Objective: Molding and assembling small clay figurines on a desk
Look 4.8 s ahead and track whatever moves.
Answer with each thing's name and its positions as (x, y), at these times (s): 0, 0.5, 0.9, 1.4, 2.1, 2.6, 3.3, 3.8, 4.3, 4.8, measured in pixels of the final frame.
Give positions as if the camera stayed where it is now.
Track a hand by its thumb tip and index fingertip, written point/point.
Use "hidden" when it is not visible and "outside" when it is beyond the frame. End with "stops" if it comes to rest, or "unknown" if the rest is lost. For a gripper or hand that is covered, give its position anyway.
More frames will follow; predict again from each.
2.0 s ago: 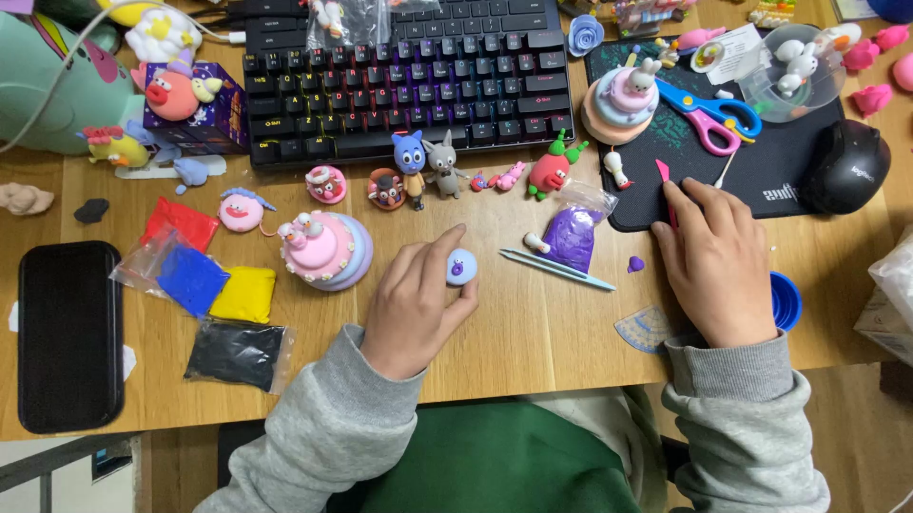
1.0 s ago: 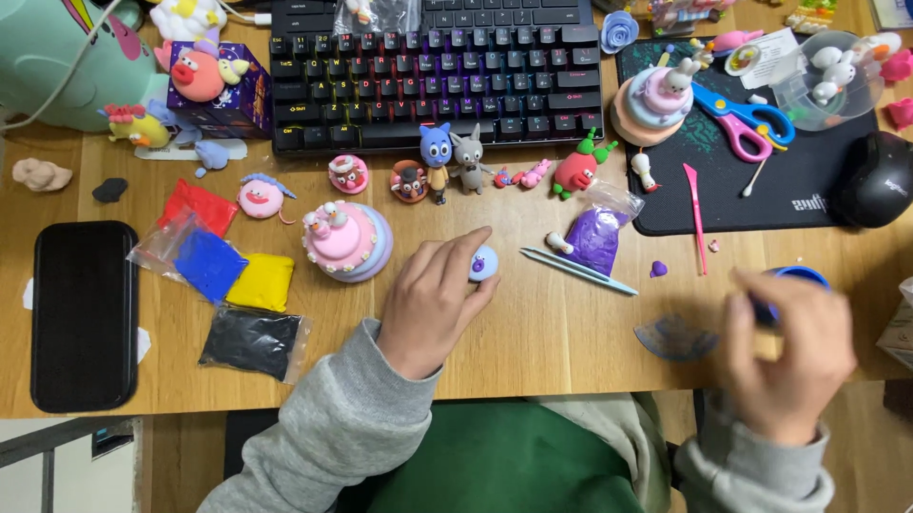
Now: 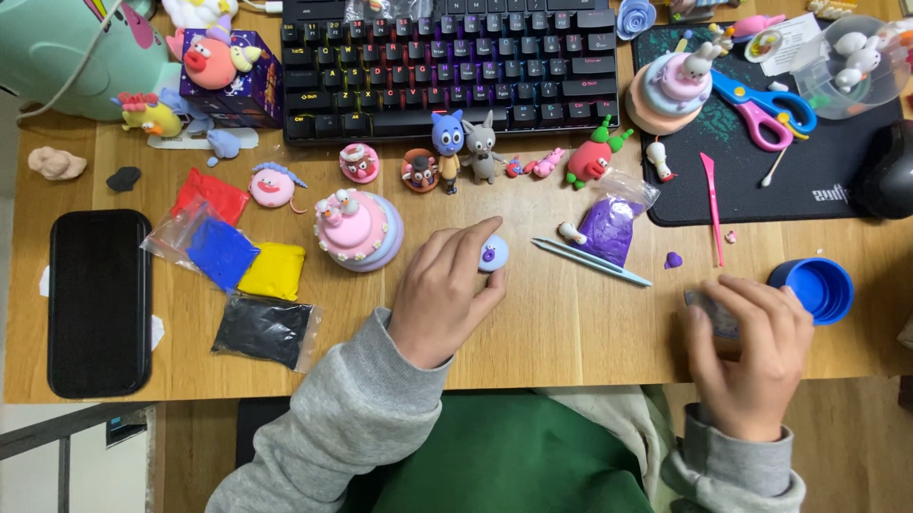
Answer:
light blue tweezers: (591, 262) (591, 262) (591, 258) (750, 240) (766, 230) (748, 199) (738, 201) stops
left hand: (492, 265)/(497, 222) (492, 268)/(499, 220) (508, 264)/(499, 223) (502, 269)/(502, 226) (526, 335)/(507, 243) (528, 338)/(510, 240) (524, 340)/(509, 242) (509, 311)/(484, 235) (502, 310)/(498, 259) (498, 316)/(502, 278)
right hand: (700, 306)/(709, 289) (622, 288)/(641, 258) (632, 280)/(644, 270) (762, 289)/(775, 301) (781, 275)/(791, 287) (765, 252)/(778, 263) (728, 224)/(759, 213) (511, 248)/(514, 232) (536, 247)/(532, 240) (570, 267)/(560, 266)

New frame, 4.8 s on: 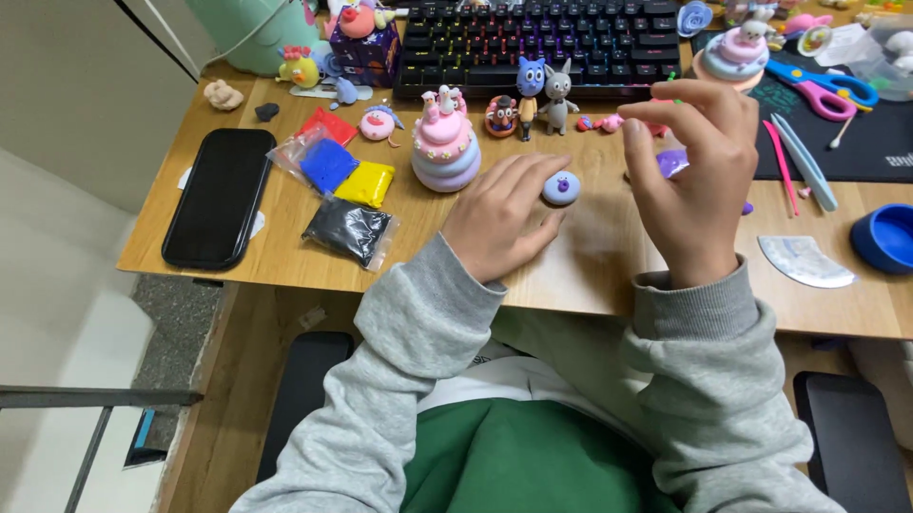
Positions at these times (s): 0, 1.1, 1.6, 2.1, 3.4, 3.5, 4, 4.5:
bag of purple clay: (671, 162) (671, 162) (662, 171) (641, 168) (667, 166) stops
small white clay figurine piece: (634, 179) (634, 179) (634, 179) (588, 150) (599, 149) stops
tiny white clay ball: hidden (508, 197) (507, 184) (497, 180) hidden hidden hidden hidden
bag of yellow clay: (367, 184) (367, 184) (367, 184) (367, 184) (367, 184) (367, 184) (376, 183) (348, 165)
bag of blue clay: (325, 165) (325, 165) (325, 165) (325, 165) (325, 165) (325, 165) (325, 165) (312, 132)
left hand: (558, 210)/(567, 159) (496, 222)/(501, 184) (495, 217)/(503, 182) (492, 216)/(496, 180) (495, 242)/(502, 184) (495, 248)/(501, 186) (395, 197)/(372, 153) (355, 170)/(347, 135)
right hand: (633, 115)/(624, 115) (638, 214)/(639, 206) (640, 186)/(655, 160) (594, 152)/(603, 142) (510, 228)/(511, 216) (508, 227)/(506, 219) (603, 217)/(600, 213) (592, 217)/(594, 208)

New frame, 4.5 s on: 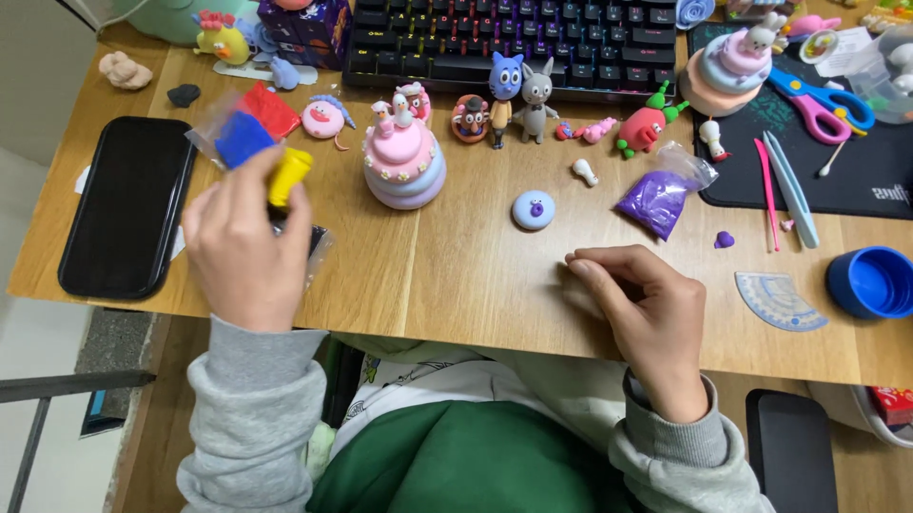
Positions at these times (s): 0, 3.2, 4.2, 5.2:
bag of yellow clay: (290, 175) (461, 251) (458, 262) (458, 262)
large zip bag of white clay: hidden hidden outside (540, 449)
left hand: (296, 193)/(282, 154) (440, 295)/(461, 280) (444, 321)/(452, 301) outside/(524, 470)

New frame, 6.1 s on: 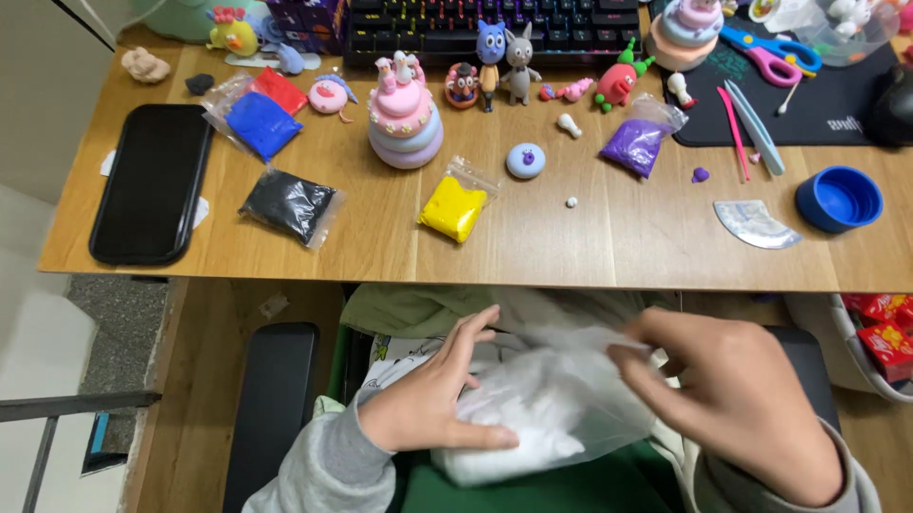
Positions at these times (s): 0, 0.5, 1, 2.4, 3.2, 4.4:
large zip bag of white clay: (535, 403) (585, 412) (576, 398) (466, 335) (478, 315) (529, 360)
left hand: (514, 446)/(500, 312) (489, 365)/(480, 363) (460, 358)/(452, 352) (558, 375)/(534, 429) (537, 351)/(548, 388) (483, 429)/(499, 475)
right hand: (619, 360)/(642, 373) (649, 446)/(653, 438) (712, 373)/(699, 370) (566, 389)/(608, 389) (535, 336)/(557, 373) (621, 263)/(646, 285)

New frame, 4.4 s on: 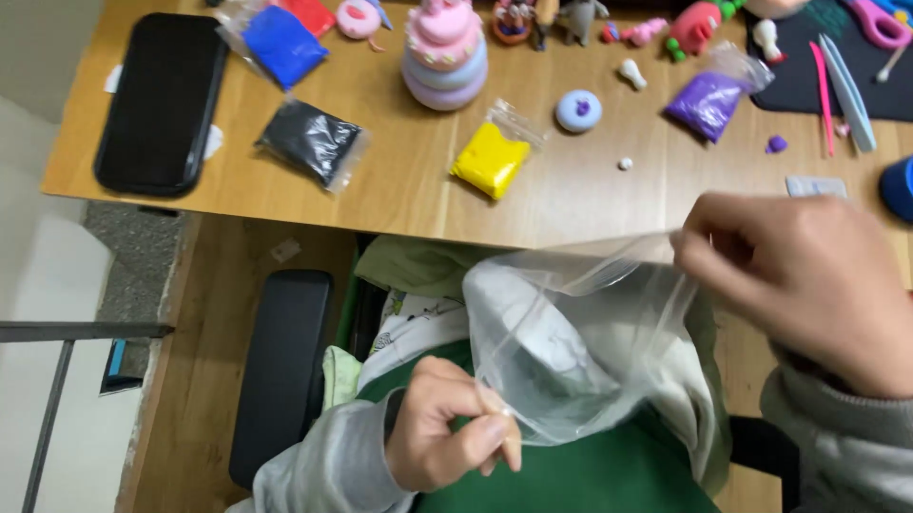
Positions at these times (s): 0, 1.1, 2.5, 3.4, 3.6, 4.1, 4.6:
large zip bag of white clay: (564, 339) (574, 355) (568, 342) (542, 327) (558, 332) (552, 346) (550, 341)
lump of white clay: hidden hidden hidden (665, 351) (755, 211) (612, 156) (612, 154)
left hand: (513, 410)/(523, 457) (511, 360)/(479, 275) (528, 356)/(504, 299) (501, 358)/(479, 295) (499, 357)/(474, 288) (487, 356)/(475, 307) (487, 351)/(474, 304)
right hand: (677, 242)/(702, 268) (576, 394)/(592, 348) (593, 357)/(606, 361) (673, 367)/(718, 359) (745, 205)/(767, 207) (611, 161)/(634, 153) (631, 167)/(624, 140)

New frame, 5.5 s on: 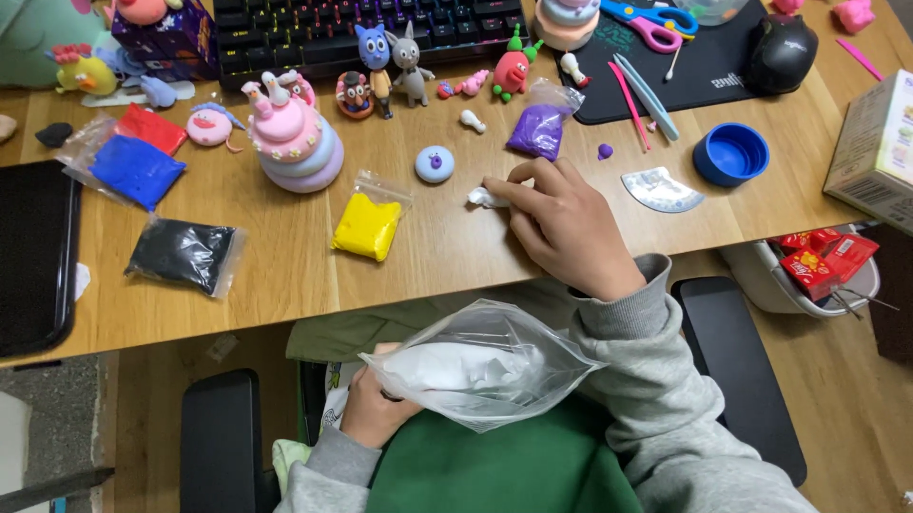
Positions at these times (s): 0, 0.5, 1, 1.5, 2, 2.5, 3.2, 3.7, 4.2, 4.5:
large zip bag of white clay: (478, 368) (482, 380) (460, 353) (462, 379) (466, 406) (469, 407) (494, 431) (463, 438) (471, 404) (468, 387)
left hand: (434, 393)/(417, 353) (440, 413)/(423, 342) (436, 372)/(428, 380) (414, 408)/(421, 377) (394, 407)/(409, 408) (386, 391)/(388, 413) (406, 457)/(402, 444) (431, 499)/(421, 476) (466, 486)/(462, 456) (447, 447)/(417, 337)
right hand: (512, 207)/(488, 182) (579, 216)/(556, 190) (500, 394)/(492, 354) (555, 393)/(531, 348) (543, 361)/(534, 362) (524, 358)/(540, 381) (561, 418)/(561, 384) (541, 449)/(542, 454) (491, 387)/(496, 382) (488, 384)/(503, 382)

